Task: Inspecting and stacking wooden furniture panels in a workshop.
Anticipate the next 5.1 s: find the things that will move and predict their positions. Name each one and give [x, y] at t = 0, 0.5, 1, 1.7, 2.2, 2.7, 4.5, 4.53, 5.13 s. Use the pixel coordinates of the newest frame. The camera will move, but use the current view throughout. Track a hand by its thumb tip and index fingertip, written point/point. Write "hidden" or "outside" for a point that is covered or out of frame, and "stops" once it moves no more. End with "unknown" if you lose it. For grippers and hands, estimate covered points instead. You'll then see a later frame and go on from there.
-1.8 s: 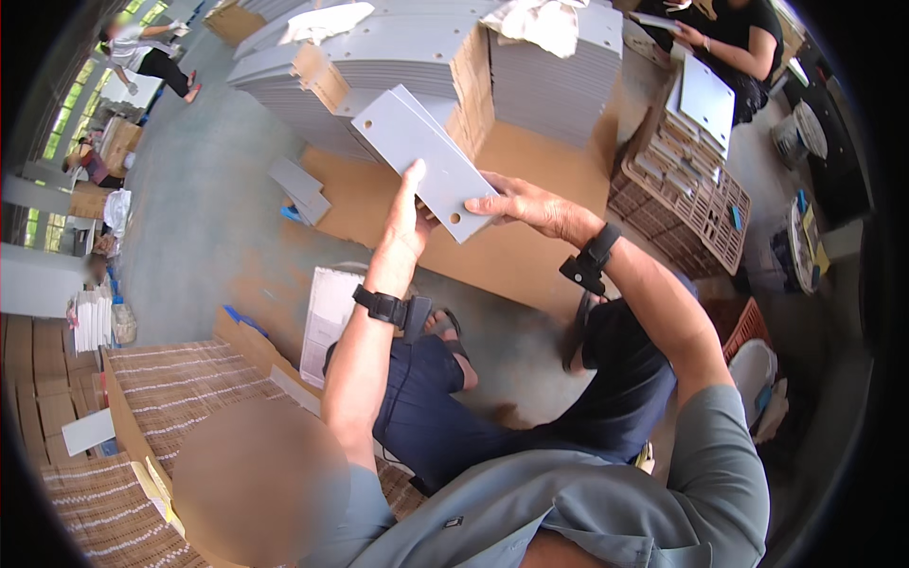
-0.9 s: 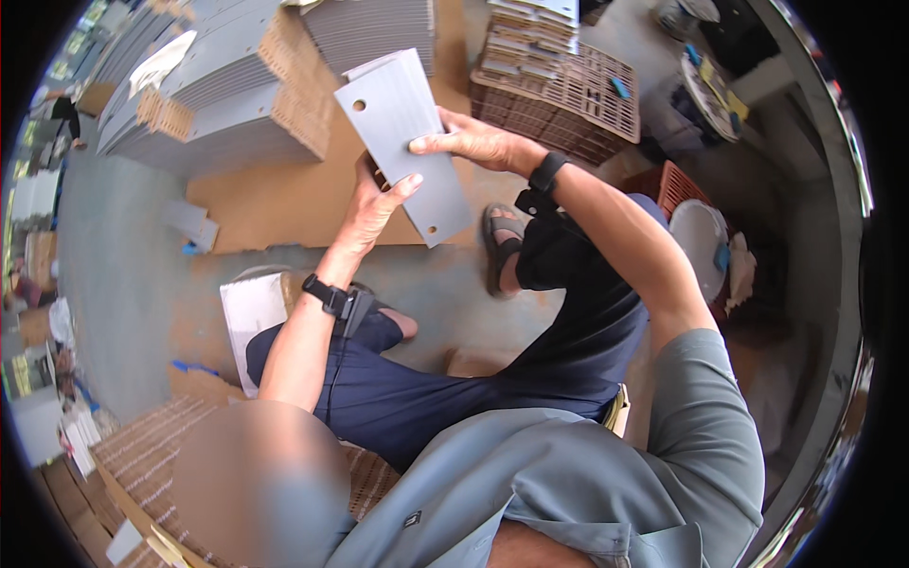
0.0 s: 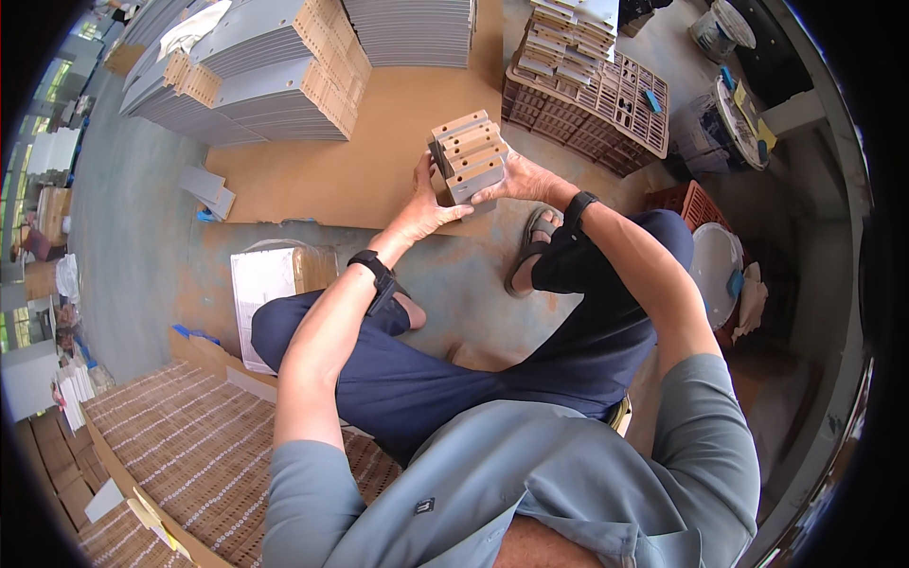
stack of grey panels: [469, 159] [457, 147] [447, 153] [442, 144] [357, 209] [377, 194] [398, 192] [398, 192] [405, 183]
left hand: [472, 211]/[427, 147] [470, 196]/[423, 137] [459, 195]/[442, 161] [451, 155]/[430, 117] [361, 180]/[367, 193] [388, 160]/[369, 181] [402, 211]/[399, 206] [405, 211]/[400, 207] [419, 221]/[391, 216]
right hand: [479, 206]/[474, 133] [473, 195]/[471, 110] [465, 192]/[461, 119] [450, 150]/[449, 98] [387, 183]/[352, 199] [409, 182]/[362, 206] [411, 199]/[418, 194] [412, 202]/[419, 196] [429, 214]/[440, 189]

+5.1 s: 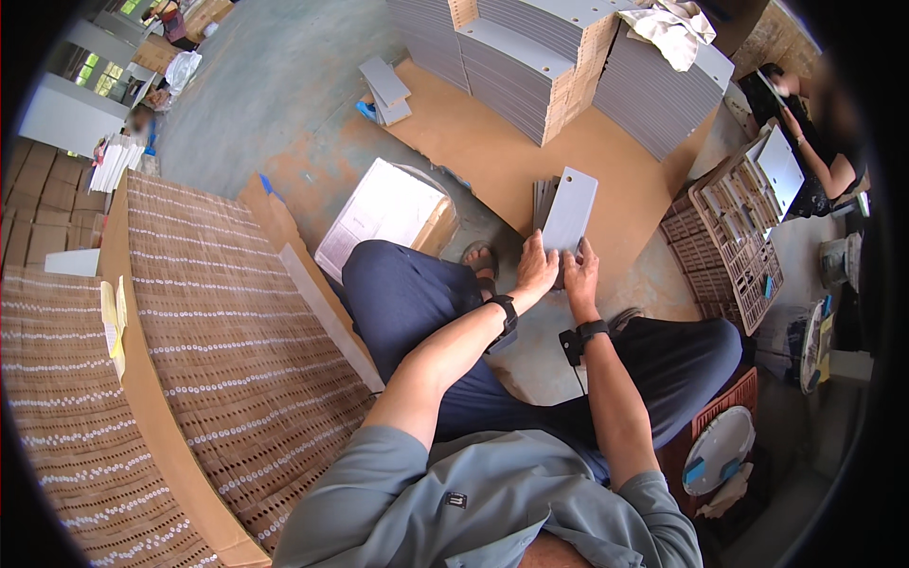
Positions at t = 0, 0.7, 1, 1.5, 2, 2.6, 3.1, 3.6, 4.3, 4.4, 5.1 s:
small bunch of grey panels: [385, 89] [385, 89] [385, 89] [385, 89] [385, 89] [387, 102] [385, 95] [379, 99] [523, 129] [573, 148] [721, 285]
left hand: [556, 252]/[535, 232] [571, 251]/[553, 245] [574, 249]/[557, 230] [530, 148]/[506, 138] [379, 81]/[369, 97] [398, 109]/[363, 110] [404, 121]/[365, 108] [386, 111]/[383, 119] [447, 195]/[450, 118] [481, 215]/[494, 127] [698, 280]/[700, 259]
right hand: [567, 253]/[586, 240] [581, 256]/[578, 250] [584, 256]/[581, 247] [583, 235]/[594, 221] [572, 223]/[574, 212] [560, 200]/[563, 191] [542, 209]/[545, 202] [536, 191]/[536, 185] [499, 141]/[493, 130] [549, 162]/[539, 142] [724, 304]/[715, 272]

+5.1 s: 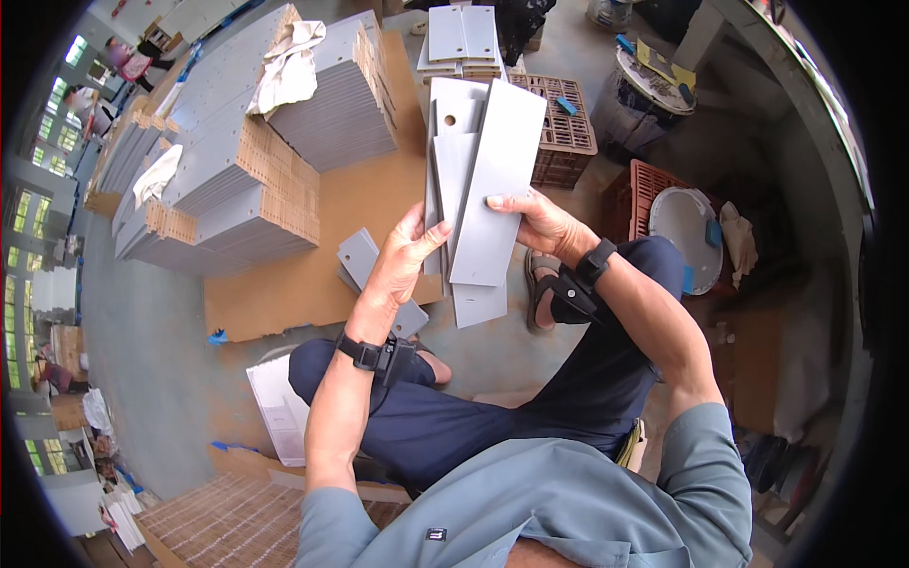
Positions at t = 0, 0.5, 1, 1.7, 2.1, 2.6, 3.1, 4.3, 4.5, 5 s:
small bunch of grey panels: [483, 187] [479, 208] [479, 209] [525, 190] [492, 197] [516, 202] [523, 194] [521, 192] [530, 170] [526, 164]
grey panel with one hole: hidden hidden hidden hidden hidden [422, 182] [422, 173] [466, 181] [475, 201] [475, 199]
left hand: [447, 221]/[446, 197] [450, 209]/[453, 198] [433, 215]/[432, 202] [425, 217]/[420, 198] [459, 225]/[453, 208] [418, 220]/[414, 206] [415, 220]/[408, 203] [429, 232]/[421, 212] [434, 235]/[443, 219] [433, 234]/[456, 217]
right hand: [492, 201]/[470, 186] [492, 179]/[473, 186] [500, 174]/[483, 180] [528, 158]/[508, 168] [502, 180]/[487, 183] [522, 179]/[510, 182] [531, 172]/[519, 175] [534, 173]/[516, 173] [540, 176]/[523, 172] [551, 184]/[529, 186]

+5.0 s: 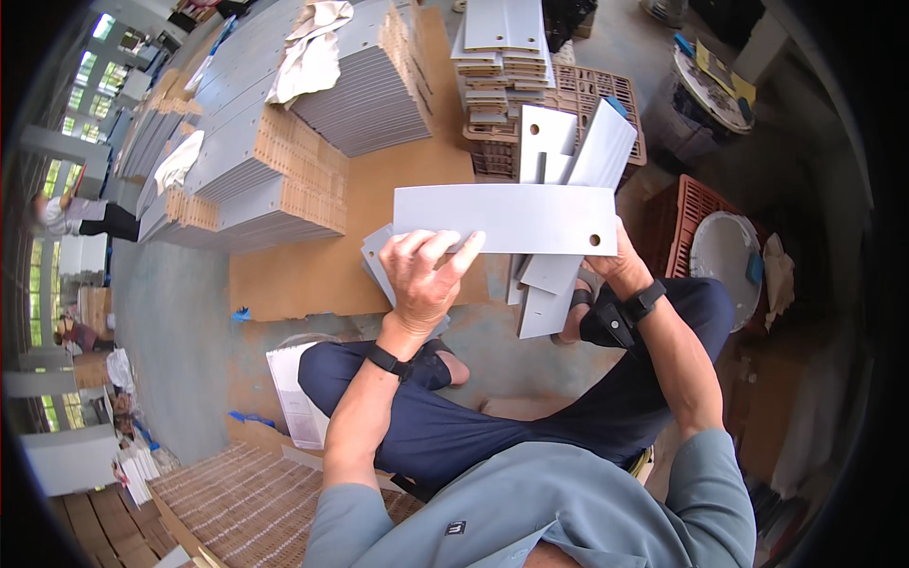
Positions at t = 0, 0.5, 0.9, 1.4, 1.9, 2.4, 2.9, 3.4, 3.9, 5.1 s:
small bunch of grey panels: [565, 173] [556, 177] [553, 213] [556, 213] [554, 212] [554, 211] [550, 215] [568, 200] [544, 215] [464, 273]
grey panel with one hole: [504, 219] [696, 238] [492, 168] [490, 157] [473, 154] [501, 139] [507, 160] [468, 251] stops
left hand: [456, 253]/[481, 241] [444, 249]/[462, 238] [410, 228]/[401, 212] [427, 227]/[420, 208] [430, 230]/[422, 208] [437, 234]/[427, 212] [437, 235]/[429, 215] [459, 268]/[460, 263] [452, 256]/[447, 252] [432, 247]/[434, 233]
right hand: [591, 201]/[567, 199] [571, 199]/[546, 195] [568, 203]/[545, 191] [571, 200]/[550, 191] [568, 202]/[550, 193] [566, 203]/[548, 192] [565, 205]/[547, 195] [579, 183]/[564, 178] [555, 191]/[542, 188] [533, 168]/[519, 173]

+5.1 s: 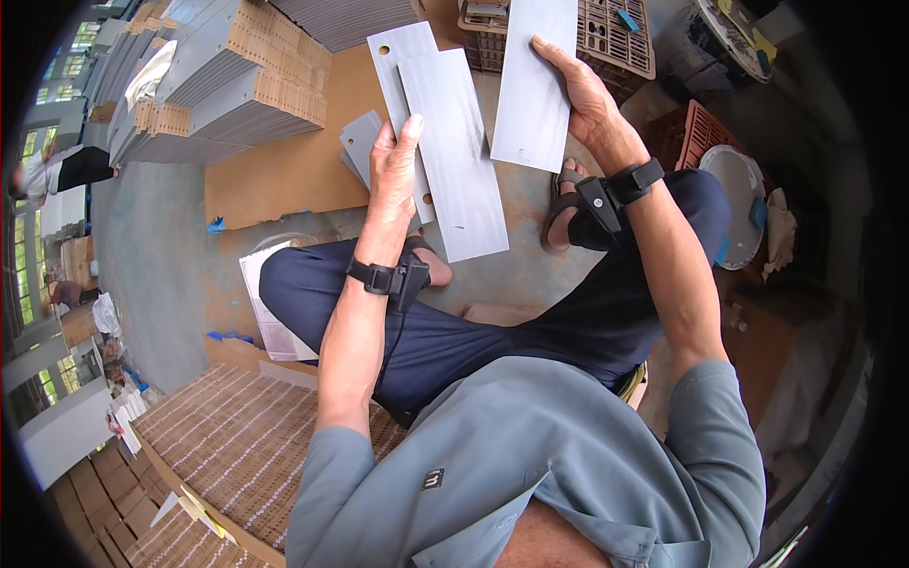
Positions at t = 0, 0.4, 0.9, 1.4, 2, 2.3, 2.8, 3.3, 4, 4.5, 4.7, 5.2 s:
small bunch of grey panels: [452, 149] [469, 135] [490, 126] [498, 110] [506, 103] [514, 106] [511, 154] [455, 148] [580, 101] [751, 252] [747, 303] [716, 308]
left hand: [418, 118]/[421, 109] [424, 112]/[424, 102] [463, 137]/[457, 125] [494, 193]/[449, 130] [486, 196]/[451, 132] [488, 192]/[460, 141] [439, 166]/[428, 152] [444, 157]/[436, 154] [557, 80]/[555, 84] [734, 234]/[732, 195] [708, 262]/[729, 249] [687, 250]/[705, 255]
right hand: [537, 43]/[520, 54] [486, 94]/[483, 95] [500, 83]/[481, 89] [510, 71]/[498, 74] [523, 72]/[505, 73] [534, 78]/[516, 80] [510, 138]/[505, 139] [458, 150]/[473, 144] [599, 129]/[595, 106] [754, 285]/[738, 252] [747, 316]/[734, 300] [717, 322]/[705, 307]

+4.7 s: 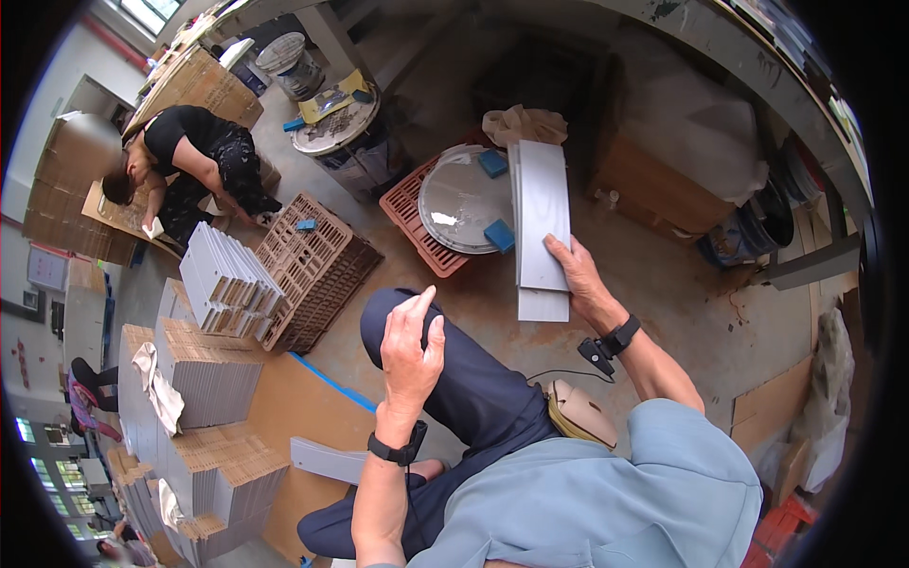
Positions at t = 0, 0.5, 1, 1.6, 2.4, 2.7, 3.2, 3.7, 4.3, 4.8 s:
small bunch of grey panels: [541, 227] [552, 252] [578, 259] [562, 210] hidden hidden hidden hidden hidden hidden
left hand: [436, 318]/[431, 291] [417, 339]/[426, 323] [419, 336]/[428, 320] [424, 332]/[433, 317] [420, 339]/[428, 323] [372, 451]/[359, 455] unknown
right hand: [546, 238]/[541, 237] [560, 261]/[553, 261] [582, 269]/[577, 266] [567, 216]/[561, 218] [480, 177]/[470, 182] [427, 243]/[419, 251] [260, 317]/[255, 320] [267, 427]/[274, 422] [355, 459]/[362, 441] [346, 429]/[360, 427]

